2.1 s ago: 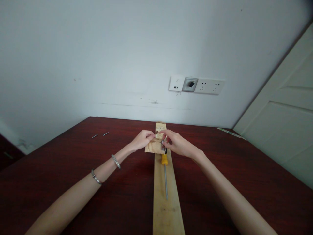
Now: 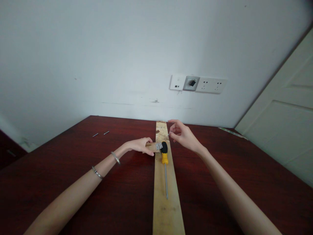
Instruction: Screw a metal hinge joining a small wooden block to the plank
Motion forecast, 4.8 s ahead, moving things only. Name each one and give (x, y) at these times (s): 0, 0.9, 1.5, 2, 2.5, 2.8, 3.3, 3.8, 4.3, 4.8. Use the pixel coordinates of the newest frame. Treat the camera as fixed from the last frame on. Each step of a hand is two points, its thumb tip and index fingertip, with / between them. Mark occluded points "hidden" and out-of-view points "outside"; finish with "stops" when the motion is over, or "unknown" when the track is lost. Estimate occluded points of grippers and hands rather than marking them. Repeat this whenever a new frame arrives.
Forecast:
yellow and black screwdriver: (165, 163) (165, 163) (165, 163) (165, 163) (165, 163) (165, 163) (165, 163) (165, 163) (164, 162) (177, 132)
metal hinge: (159, 146) (154, 149) (153, 151) (153, 151) (153, 151) (153, 151) (153, 151) (154, 150) (153, 150) (153, 147)
silver screw: (169, 135) (166, 138) (159, 143) hidden hidden hidden hidden (91, 145) stops
left hand: (154, 155)/(153, 146) (152, 155)/(154, 140) (163, 142)/(165, 144) (111, 134)/(113, 136) (90, 146)/(92, 146) (90, 144)/(91, 146) (122, 144)/(122, 139) (151, 162)/(153, 144) (150, 161)/(151, 148) (151, 157)/(152, 144)
right hand: (171, 134)/(167, 123) (167, 135)/(165, 123) (163, 137)/(160, 124) (166, 139)/(165, 133) (164, 141)/(163, 136) (159, 145)/(161, 137) (158, 147)/(160, 139) (157, 148)/(160, 141) (158, 150)/(161, 143) (181, 119)/(184, 98)

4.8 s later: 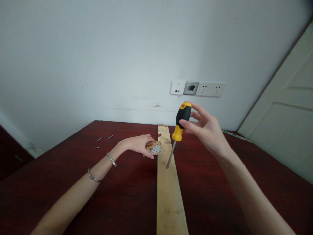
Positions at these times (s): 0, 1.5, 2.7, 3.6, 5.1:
yellow and black screwdriver: (178, 134) (173, 130) (171, 132) (175, 131) (174, 132)
small wooden block: (154, 148) (158, 153) stops
metal hinge: (156, 149) (160, 156) (161, 156) (161, 154) (162, 153)
left hand: (154, 159)/(155, 147) (159, 166)/(161, 151) (159, 166)/(161, 150) (160, 164)/(159, 152) (160, 162)/(160, 150)
right hand: (181, 121)/(184, 102) (175, 123)/(179, 100) (173, 124)/(177, 103) (182, 124)/(177, 103) (174, 122)/(177, 105)

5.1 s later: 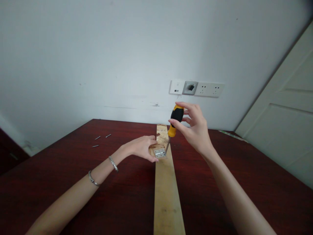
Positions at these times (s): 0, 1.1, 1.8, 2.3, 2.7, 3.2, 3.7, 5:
yellow and black screwdriver: (172, 131) (172, 132) (170, 132) (168, 134) (169, 133) (173, 129) (180, 140) (166, 159)
left hand: (157, 162)/(158, 150) (157, 160)/(156, 150) (157, 159)/(156, 149) (156, 160)/(154, 150) (156, 160)/(155, 151) (157, 160)/(157, 148) (154, 157)/(155, 146) (155, 156)/(160, 142)
right hand: (172, 122)/(176, 105) (174, 122)/(173, 105) (171, 123)/(170, 104) (168, 125)/(167, 110) (168, 124)/(166, 109) (174, 119)/(178, 99) (177, 125)/(179, 115) (162, 145)/(157, 145)

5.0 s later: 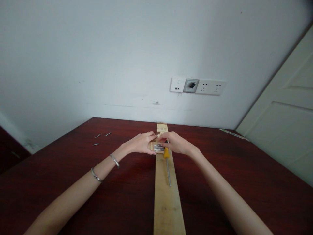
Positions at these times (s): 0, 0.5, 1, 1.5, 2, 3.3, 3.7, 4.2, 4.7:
small wooden block: (156, 146) (156, 146) (156, 146) (157, 146) (157, 145) (155, 141) (155, 140) (156, 138) (154, 140)
metal hinge: (158, 148) (159, 148) (159, 148) (161, 147) (160, 146) (158, 143) (158, 140) stops
left hand: (155, 155)/(160, 140) (156, 154)/(160, 140) (156, 154)/(160, 139) (156, 154)/(160, 140) (155, 154)/(160, 140) (154, 149)/(160, 134) (153, 147)/(158, 133) (153, 145)/(157, 130) (154, 148)/(158, 134)
right hand: (162, 144)/(157, 144) (163, 147)/(159, 145) (162, 146)/(162, 149) (163, 143)/(163, 146) (162, 143)/(161, 146) (163, 144)/(165, 145) (162, 142)/(164, 144) stops

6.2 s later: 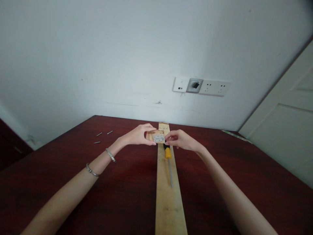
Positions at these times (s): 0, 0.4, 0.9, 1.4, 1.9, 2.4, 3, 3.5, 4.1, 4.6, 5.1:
small wooden block: (155, 136) (155, 136) (155, 135) (154, 134) (154, 135) (155, 136) (155, 139) (146, 142) (77, 154) (74, 159) (64, 163)
metal hinge: (159, 138) (158, 137) (158, 136) (158, 135) (158, 136) (159, 138) (161, 138) (156, 135) (123, 141) (119, 145) (118, 150)
left hand: (155, 145)/(159, 132) (155, 144)/(159, 131) (155, 143)/(158, 130) (155, 142)/(158, 129) (156, 143)/(158, 130) (157, 145)/(159, 132) (157, 148)/(160, 135) (147, 150)/(150, 139) (77, 160)/(80, 151) (74, 166)/(77, 152) (113, 162)/(116, 151)
right hand: (166, 144)/(165, 143) (163, 143)/(164, 145) (163, 142)/(161, 141) (164, 138)/(163, 132) (162, 138)/(163, 136) (164, 139)/(163, 138) (164, 136)/(164, 137) (159, 133)/(160, 134) (125, 138)/(127, 138) (122, 141)/(124, 140) (120, 147)/(122, 147)

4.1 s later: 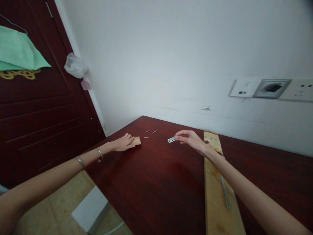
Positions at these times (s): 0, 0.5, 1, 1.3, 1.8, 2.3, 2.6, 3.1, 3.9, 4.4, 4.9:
metal hinge: (172, 140) (169, 142) (168, 146) (169, 147) (167, 147) (169, 146) (171, 145) (175, 153) (134, 127) (135, 134) (135, 134)
silver screw: hidden hidden hidden hidden hidden hidden (174, 148) (179, 151) (158, 149) (154, 152) (153, 152)
left hand: (136, 146)/(136, 140) (133, 149)/(134, 140) (165, 155)/(166, 147) (169, 149)/(170, 152) (167, 150)/(166, 156) (168, 151)/(170, 146) (168, 148)/(171, 147) (169, 153)/(172, 154) (132, 129)/(133, 130) (131, 136)/(134, 135) (130, 137)/(135, 135)
right hand: (175, 137)/(175, 138) (172, 140)/(172, 139) (171, 144)/(172, 145) (171, 145)/(171, 146) (168, 147)/(168, 147) (173, 144)/(172, 144) (175, 146)/(174, 145) (178, 148)/(179, 149) (159, 149)/(158, 149) (154, 151)/(154, 152) (154, 150)/(155, 151)

